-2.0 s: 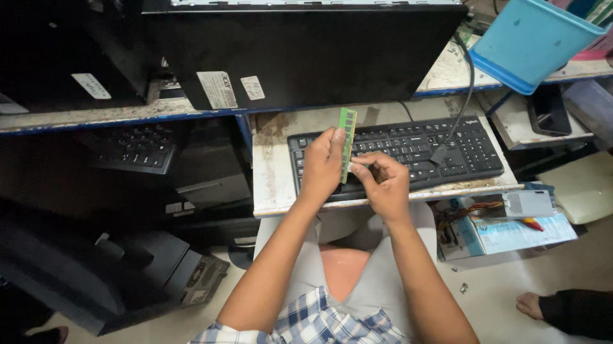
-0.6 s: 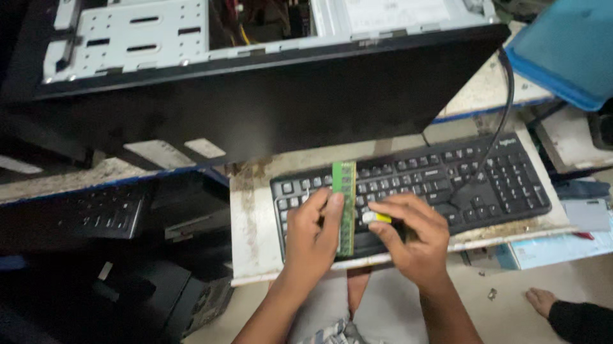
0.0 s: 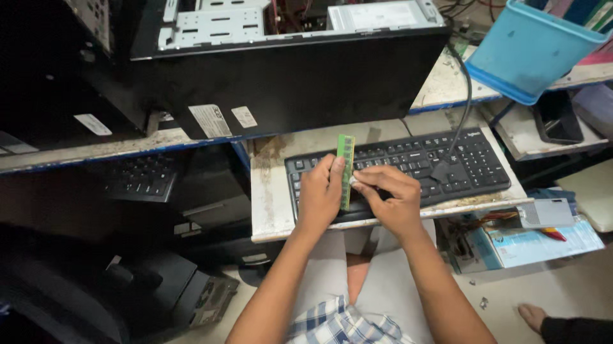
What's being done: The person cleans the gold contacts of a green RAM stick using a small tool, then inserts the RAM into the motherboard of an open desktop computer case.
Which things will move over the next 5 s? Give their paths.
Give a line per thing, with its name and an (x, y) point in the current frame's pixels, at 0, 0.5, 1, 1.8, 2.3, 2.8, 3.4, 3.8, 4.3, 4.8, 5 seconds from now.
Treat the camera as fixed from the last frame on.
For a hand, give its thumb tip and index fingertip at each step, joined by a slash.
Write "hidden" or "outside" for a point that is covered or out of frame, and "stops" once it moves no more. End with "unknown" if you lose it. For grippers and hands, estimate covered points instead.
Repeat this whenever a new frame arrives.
small white eraser with yellow sleeve: (354, 179) (351, 192) (351, 190) (347, 194) (348, 192) (344, 202) (346, 204) (351, 200) (353, 186) (387, 152) (398, 151)
left hand: (341, 158)/(337, 177) (341, 160)/(341, 177) (339, 158)/(343, 176) (334, 156)/(340, 175) (335, 155)/(342, 172) (335, 155)/(339, 177) (336, 156)/(342, 173) (338, 157)/(342, 176) (338, 155)/(344, 174) (346, 160)/(349, 175) (350, 164)/(349, 160)
right hand: (358, 185)/(359, 173) (355, 193)/(354, 185) (354, 195)/(354, 188) (351, 197)/(350, 189) (352, 199)/(353, 197) (348, 202)/(352, 196) (348, 207)/(352, 202) (350, 205)/(355, 198) (350, 191)/(357, 189) (385, 153)/(390, 147) (398, 154)/(399, 143)

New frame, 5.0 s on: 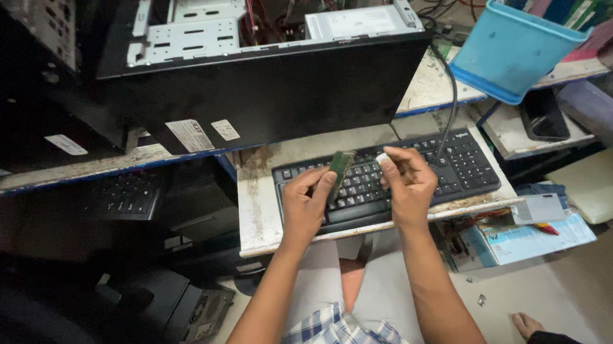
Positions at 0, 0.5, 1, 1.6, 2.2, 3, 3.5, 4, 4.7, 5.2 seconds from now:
green RAM stick: (337, 177) (349, 183) (335, 203) (332, 205) (332, 208) (332, 204) stops
small white eraser with yellow sleeve: (383, 159) (372, 172) (350, 181) (343, 186) (344, 181) (339, 206) (340, 198) (339, 198) (342, 199) (347, 178)
left hand: (333, 174)/(333, 170) (329, 179)/(349, 172) (334, 174)/(337, 182) (329, 168)/(334, 185) stops
right hand: (383, 161)/(385, 151) (371, 176)/(369, 165) (352, 186)/(349, 174) (347, 185)/(347, 181) (346, 187)/(348, 181) (340, 206)/(344, 200) (341, 200)/(345, 195) (342, 197)/(345, 191) (345, 192)/(341, 184) (351, 182)/(346, 175)

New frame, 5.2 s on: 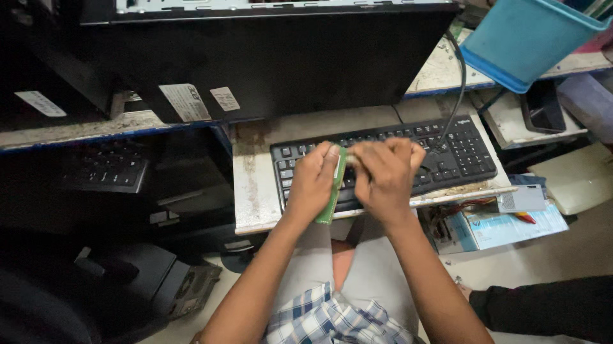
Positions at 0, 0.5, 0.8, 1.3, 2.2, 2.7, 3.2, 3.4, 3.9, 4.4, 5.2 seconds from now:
green RAM stick: (333, 184) (333, 186) (331, 186) (331, 186) (330, 179) (328, 177) (329, 171) (329, 160) (333, 159) stops
small white eraser with yellow sleeve: (351, 160) (346, 177) (335, 210) (337, 200) (338, 185) (332, 211) (353, 202) (348, 190) (340, 190) stops
left hand: (335, 150)/(334, 167) (333, 150)/(332, 168) (330, 148)/(330, 167) (332, 147)/(333, 164) (326, 143)/(331, 158) (320, 139)/(330, 154) (314, 138)/(326, 152) (324, 143)/(330, 155) (327, 146)/(331, 162) (328, 146)/(329, 162) (333, 148)/(332, 165)
right hand: (354, 164)/(350, 156) (349, 180)/(347, 172) (340, 211)/(337, 201) (341, 209)/(338, 198) (340, 192)/(339, 182) (334, 218)/(332, 209) (349, 207)/(349, 195) (345, 193)/(344, 181) (344, 195)/(342, 182) (344, 192)/(342, 183) (345, 189)/(343, 184)

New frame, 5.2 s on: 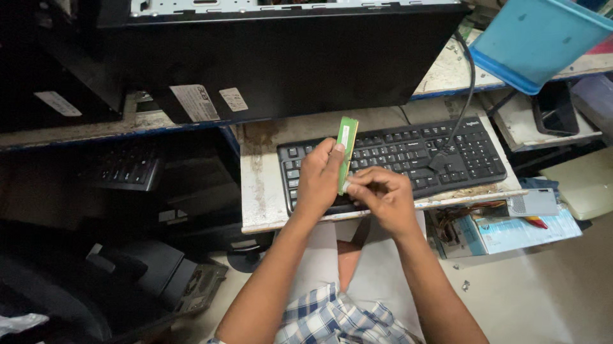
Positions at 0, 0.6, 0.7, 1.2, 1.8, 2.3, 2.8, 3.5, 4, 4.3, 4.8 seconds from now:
small white eraser with yellow sleeve: (347, 185) (348, 187) (348, 182) (347, 192) (350, 185) (349, 191) (353, 178) (348, 189) (351, 181) (354, 172) (352, 181)

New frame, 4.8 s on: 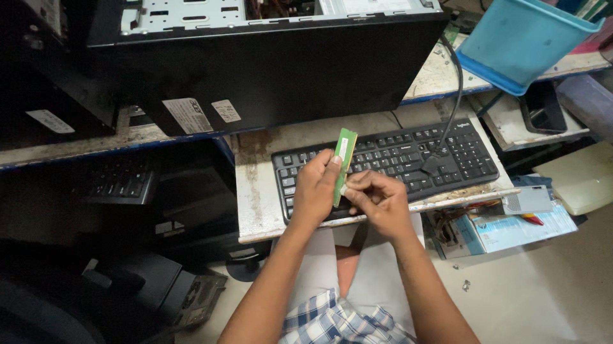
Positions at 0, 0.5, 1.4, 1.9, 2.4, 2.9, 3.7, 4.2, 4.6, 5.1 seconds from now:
small white eraser with yellow sleeve: (345, 189) (356, 162) (364, 147) (359, 154) (363, 145) (354, 160) (350, 159) (343, 182) (342, 174) (359, 154)
right hand: (349, 187)/(350, 184) (358, 164)/(360, 162) (368, 143)/(366, 138) (364, 147)/(362, 143) (369, 143)/(366, 140) (360, 153)/(358, 149) (354, 162)/(352, 159) (347, 180)/(343, 174) (347, 178)/(345, 171) (364, 152)/(363, 147)

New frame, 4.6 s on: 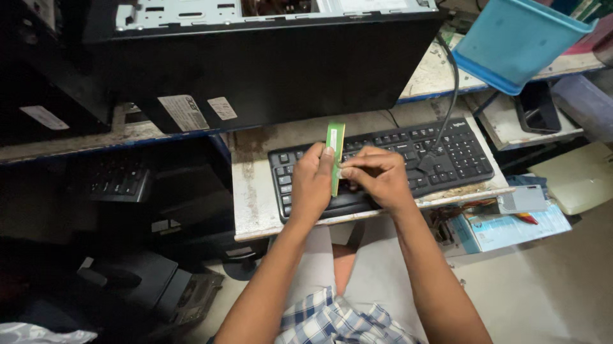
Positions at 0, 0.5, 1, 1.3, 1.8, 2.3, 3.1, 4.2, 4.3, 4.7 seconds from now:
green RAM stick: (335, 159) (343, 163) (347, 166) (352, 154) (358, 155) (393, 159) (378, 169) (390, 170) (387, 169) (381, 169)
small white eraser with yellow sleeve: (341, 172) (359, 151) hidden hidden hidden hidden hidden (382, 162) stops
left hand: (329, 149)/(333, 163) (337, 153)/(341, 165) (344, 158)/(346, 168) (351, 160)/(350, 163) (357, 163)/(356, 159) (374, 160)/(374, 150) (381, 155)/(378, 152) (383, 172)/(375, 170) (379, 182)/(372, 181) (368, 178)/(364, 173)
right hand: (346, 176)/(344, 169) (364, 150)/(363, 145) (369, 153)/(378, 136) (369, 168)/(398, 117) (362, 166)/(372, 137) (395, 152)/(389, 139) (391, 156)/(388, 144) (402, 155)/(398, 147) (403, 156)/(400, 147) (397, 156)/(394, 148)

